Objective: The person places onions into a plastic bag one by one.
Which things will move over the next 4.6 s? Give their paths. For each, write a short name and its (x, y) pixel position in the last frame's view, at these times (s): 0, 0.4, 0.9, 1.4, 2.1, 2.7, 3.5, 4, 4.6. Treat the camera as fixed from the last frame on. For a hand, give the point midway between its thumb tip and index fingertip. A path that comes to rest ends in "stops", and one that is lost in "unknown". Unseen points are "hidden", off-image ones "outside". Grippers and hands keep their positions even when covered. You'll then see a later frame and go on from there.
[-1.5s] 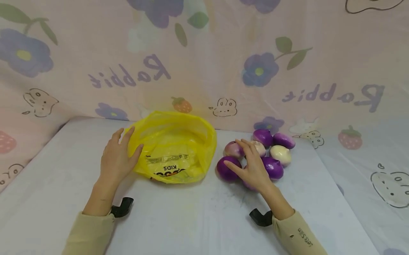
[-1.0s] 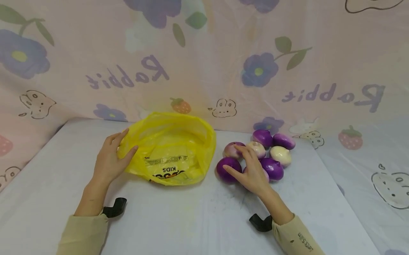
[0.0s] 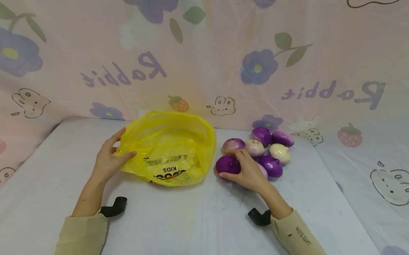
dark purple onion: (228, 167) (227, 166) (230, 158) (229, 146) (216, 135) (197, 133) (182, 141) (180, 145) (178, 147)
left hand: (129, 140) (130, 141) (131, 140) (133, 140) (135, 140) (136, 140) stops
right hand: (226, 164) (225, 165) (228, 157) (228, 145) (214, 134) (195, 131) (179, 140) (177, 145) (178, 146)

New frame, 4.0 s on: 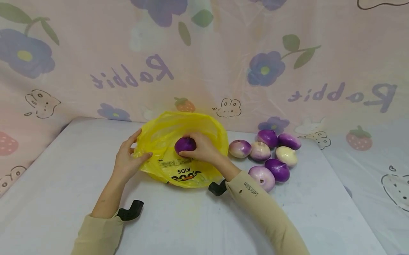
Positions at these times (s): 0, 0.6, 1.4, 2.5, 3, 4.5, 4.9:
right hand: (182, 146) (183, 147) (191, 144) (224, 137) (235, 135) (239, 140) (239, 144)

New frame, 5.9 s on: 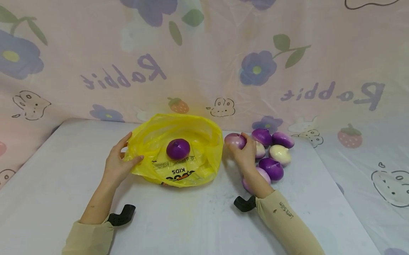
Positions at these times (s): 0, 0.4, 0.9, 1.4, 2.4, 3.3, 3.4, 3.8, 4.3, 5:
purple and white onion: (235, 142) (236, 133) (226, 125) (214, 121) (190, 133) (193, 135) (193, 135) (198, 140) stops
right hand: (238, 139) (239, 129) (228, 121) (215, 119) (189, 130) (192, 131) (192, 132) (196, 133) (225, 127) (242, 130)

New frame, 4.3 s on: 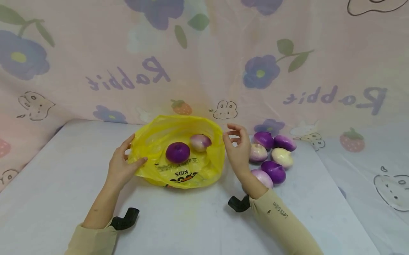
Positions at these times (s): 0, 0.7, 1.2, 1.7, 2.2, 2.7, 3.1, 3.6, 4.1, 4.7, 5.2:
cream and mauve onion: (258, 153) (258, 153) (253, 153) (249, 153) (246, 149) (242, 145) (241, 139) (239, 130) (227, 125) (206, 126) (191, 130)
right hand: (228, 130) (244, 133) (252, 136) (254, 140) (249, 145) (246, 142) (244, 136) (243, 126) (230, 120) (210, 122) (192, 128)

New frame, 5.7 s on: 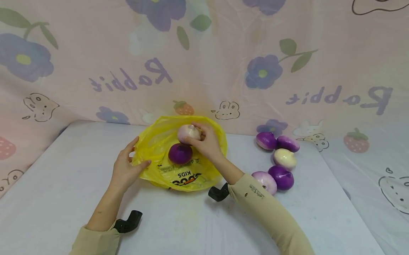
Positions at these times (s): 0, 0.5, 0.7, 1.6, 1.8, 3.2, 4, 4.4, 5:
cream and mauve onion: (189, 135) (186, 135) (180, 132) stops
large pale lilac onion: (265, 182) (265, 182) (265, 182) (265, 182) (265, 182) (265, 182) (262, 185) (260, 184) (247, 170)
right hand: (189, 131) (188, 130) (189, 132) (207, 135) (215, 135) (245, 166) (256, 183) (254, 182) (243, 164)

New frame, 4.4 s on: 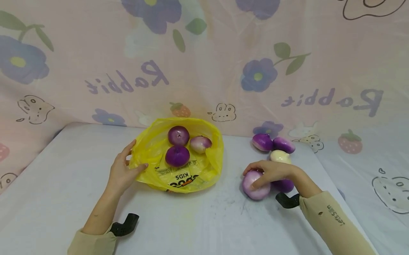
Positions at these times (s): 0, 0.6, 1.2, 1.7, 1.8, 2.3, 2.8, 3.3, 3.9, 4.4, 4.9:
large pale lilac onion: (256, 185) (243, 171) (231, 157) (212, 154) (210, 154) (199, 155) (196, 159) (195, 164) stops
right hand: (250, 183) (239, 165) (229, 149) (211, 145) (208, 145) (195, 149) (192, 155) (199, 150) (222, 139) (235, 136) (246, 135)

